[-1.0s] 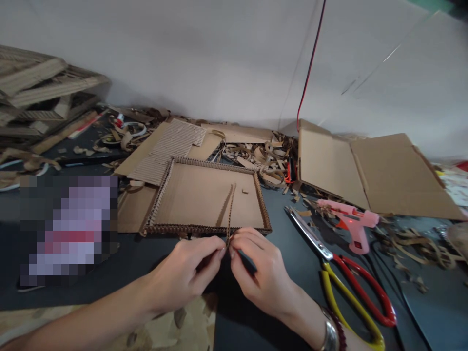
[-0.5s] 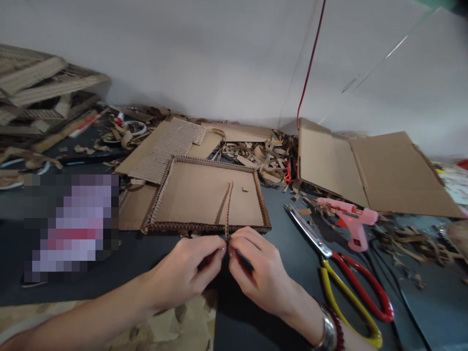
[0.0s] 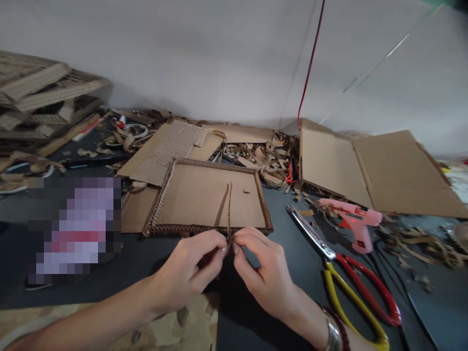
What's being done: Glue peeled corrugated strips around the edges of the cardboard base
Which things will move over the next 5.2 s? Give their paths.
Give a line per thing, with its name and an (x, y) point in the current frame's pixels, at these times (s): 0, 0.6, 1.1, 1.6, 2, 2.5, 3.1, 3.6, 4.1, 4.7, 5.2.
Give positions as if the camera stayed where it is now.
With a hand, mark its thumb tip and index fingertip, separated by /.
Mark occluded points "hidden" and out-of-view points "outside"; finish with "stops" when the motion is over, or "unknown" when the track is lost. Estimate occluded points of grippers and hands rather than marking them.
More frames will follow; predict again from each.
narrow corrugated cardboard strip: (230, 217) (238, 230) (242, 232) (241, 237) (230, 244) (230, 219) (223, 222) (223, 226) (229, 229) (241, 243) (234, 268)
left hand: (223, 250)/(226, 262) (222, 238)/(221, 254) (224, 244)/(214, 262) (226, 247)/(214, 261) (227, 247)/(218, 263) (220, 246)/(222, 261) (232, 260)/(223, 278) (232, 262)/(226, 282) (232, 266)/(226, 289) (232, 268)/(225, 292) (228, 254)/(221, 277)
right hand: (238, 248)/(232, 257) (255, 229)/(253, 223) (233, 254)/(226, 257) (235, 255)/(220, 260) (238, 252)/(234, 259) (243, 242)/(246, 243) (238, 250)/(232, 256) (240, 250)/(233, 256) (239, 252)/(235, 257) (260, 235)/(255, 231) (233, 277)/(223, 267)

